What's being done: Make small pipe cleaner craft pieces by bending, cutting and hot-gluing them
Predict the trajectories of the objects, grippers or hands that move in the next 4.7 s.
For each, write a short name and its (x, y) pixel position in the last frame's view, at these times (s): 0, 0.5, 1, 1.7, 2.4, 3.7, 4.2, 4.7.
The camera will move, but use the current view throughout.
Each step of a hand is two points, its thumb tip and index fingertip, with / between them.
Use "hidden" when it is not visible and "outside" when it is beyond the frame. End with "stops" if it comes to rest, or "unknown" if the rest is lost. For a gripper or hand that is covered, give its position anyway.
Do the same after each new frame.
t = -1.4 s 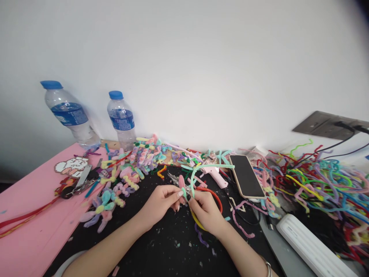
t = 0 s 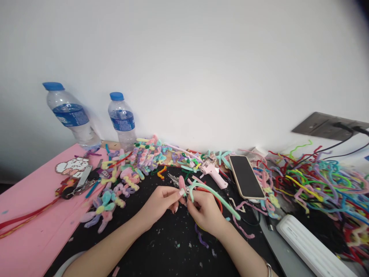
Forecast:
long mint green pipe cleaner: (212, 192) (210, 201) (209, 206) (216, 203) (211, 235) (214, 234) (220, 218) (212, 168)
left hand: (184, 191)/(185, 204) (184, 194)/(185, 205) (184, 195)/(184, 205) (182, 194)/(183, 204) (181, 194)/(185, 183) (182, 198)/(184, 203) (186, 205)/(185, 211) (184, 192)/(185, 202)
right hand: (190, 201)/(191, 209) (188, 200)/(187, 209) (187, 200)/(188, 211) (188, 199)/(189, 210) (198, 191)/(190, 191) (193, 194)/(187, 197) (191, 195)/(188, 201) (193, 193)/(195, 202)

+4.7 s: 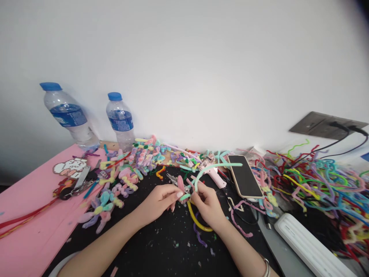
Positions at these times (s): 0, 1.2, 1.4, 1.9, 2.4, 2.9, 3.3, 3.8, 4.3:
long mint green pipe cleaner: (210, 167) (199, 162) (200, 164) (211, 169) (210, 166) (210, 166) (211, 172) (212, 176) (211, 178)
left hand: (182, 192)/(184, 201) (181, 198)/(186, 199) (180, 197)/(186, 197) (180, 196)/(185, 198) (180, 194)/(184, 194) (180, 195)/(181, 203) (180, 196)/(180, 207) (179, 194)/(182, 201) (181, 197)/(186, 204)
right hand: (191, 192)/(194, 202) (188, 193)/(190, 203) (189, 194)/(190, 204) (187, 195)/(187, 206) (192, 189)/(190, 202) (189, 191)/(188, 203) (187, 194)/(187, 206) (188, 192)/(188, 202) (188, 192)/(186, 203)

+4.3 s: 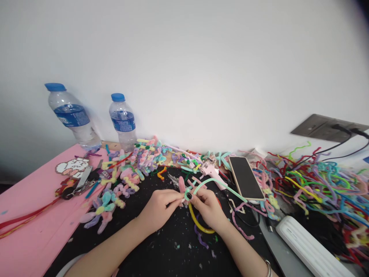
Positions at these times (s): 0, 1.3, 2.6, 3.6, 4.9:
long mint green pipe cleaner: (213, 179) (194, 174) (198, 172) (201, 172) (213, 204)
left hand: (182, 198)/(188, 205) (186, 213)/(186, 207) (185, 204)/(186, 208) (186, 207)/(188, 200) (187, 201)/(185, 209)
right hand: (189, 194)/(188, 204) (189, 199)/(200, 208) (190, 196)/(197, 206) (192, 191)/(199, 203) (191, 198)/(184, 197)

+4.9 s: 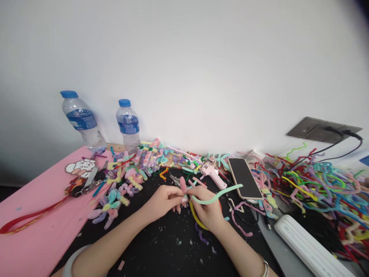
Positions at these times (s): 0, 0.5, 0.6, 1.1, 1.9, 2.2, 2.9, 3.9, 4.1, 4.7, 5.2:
long mint green pipe cleaner: (212, 201) (217, 199) (217, 200) (220, 200) (214, 199) (214, 200) (217, 194) (215, 191) (217, 189) (221, 203) (213, 211)
left hand: (188, 199)/(186, 206) (185, 192)/(186, 204) (184, 190)/(187, 202) (185, 191)/(189, 198) (186, 190)/(187, 201) (187, 189)/(184, 201) (190, 197)/(191, 203) (191, 205)/(187, 209) (189, 198)/(186, 203) (182, 184)/(185, 184) (183, 185)/(179, 199)
right hand: (192, 196)/(185, 195) (193, 194)/(190, 200) (193, 194)/(189, 199) (197, 192)/(192, 194) (193, 194)/(190, 198) (193, 195)/(190, 201) (194, 192)/(190, 195) (191, 196)/(189, 201) (193, 194)/(191, 200) (199, 189)/(193, 188) (196, 194)/(187, 194)

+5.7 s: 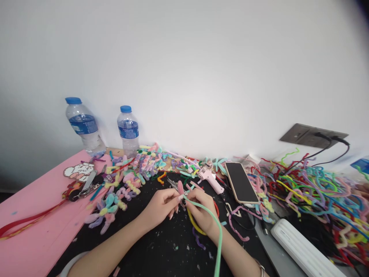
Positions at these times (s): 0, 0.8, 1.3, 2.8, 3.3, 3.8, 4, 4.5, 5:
long mint green pipe cleaner: (216, 219) (213, 180) (179, 159) (178, 154) (188, 161) (199, 161) (201, 162) (212, 178) (212, 178)
red and yellow handled scissors: (193, 211) (193, 211) (194, 206) (197, 194) (196, 197) (196, 198) (197, 198) (198, 196) (189, 202)
left hand: (184, 196)/(180, 208) (186, 200)/(185, 207) (173, 180)/(173, 182) (167, 178)/(165, 176) (172, 183)/(170, 185) (175, 183)/(172, 188) (175, 183)/(172, 189) (175, 184)/(173, 187) (170, 182)/(169, 179)
right hand: (185, 201)/(187, 205) (190, 193)/(191, 202) (203, 209)/(200, 200) (196, 197)/(200, 194) (195, 201)/(200, 197) (196, 201)/(199, 197) (197, 201)/(201, 200) (199, 199)/(204, 201) (190, 205)/(191, 199)

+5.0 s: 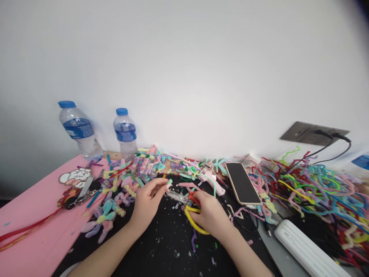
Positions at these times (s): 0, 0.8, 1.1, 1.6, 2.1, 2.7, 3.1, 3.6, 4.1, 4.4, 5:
long mint green pipe cleaner: (212, 178) (212, 178) (212, 178) (212, 178) (212, 178) (212, 178) (212, 178) (212, 178) (212, 178) (212, 179) (209, 186)
red and yellow handled scissors: (190, 205) (173, 220) stops
small folded mint pipe cleaner piece: (169, 183) (184, 206) (184, 205) (180, 197) (178, 194) (183, 198) (183, 200) (185, 202) (183, 203) (179, 194) (176, 191)
folded pink pipe cleaner piece: (186, 185) (186, 185) (186, 185) (186, 185) (184, 185) (182, 195) (183, 200) (183, 203) (182, 203) (179, 195) (176, 192)
left hand: (169, 186)/(169, 183) (181, 208)/(187, 213) (181, 209)/(185, 214) (180, 197)/(182, 197) (177, 191)/(180, 193) (182, 200)/(184, 198) (185, 203)/(184, 202) (184, 201)/(185, 203) (185, 204)/(184, 204) (180, 195)/(180, 194) (177, 190)/(173, 180)
right hand: (191, 208)/(192, 202) (189, 207)/(187, 212) (188, 206)/(189, 214) (199, 193)/(197, 198) (193, 192)/(190, 195) (191, 197)/(188, 202) (190, 198)/(188, 204) (189, 200)/(188, 207) (190, 202)/(188, 210) (215, 185)/(211, 179) (214, 184)/(213, 174)

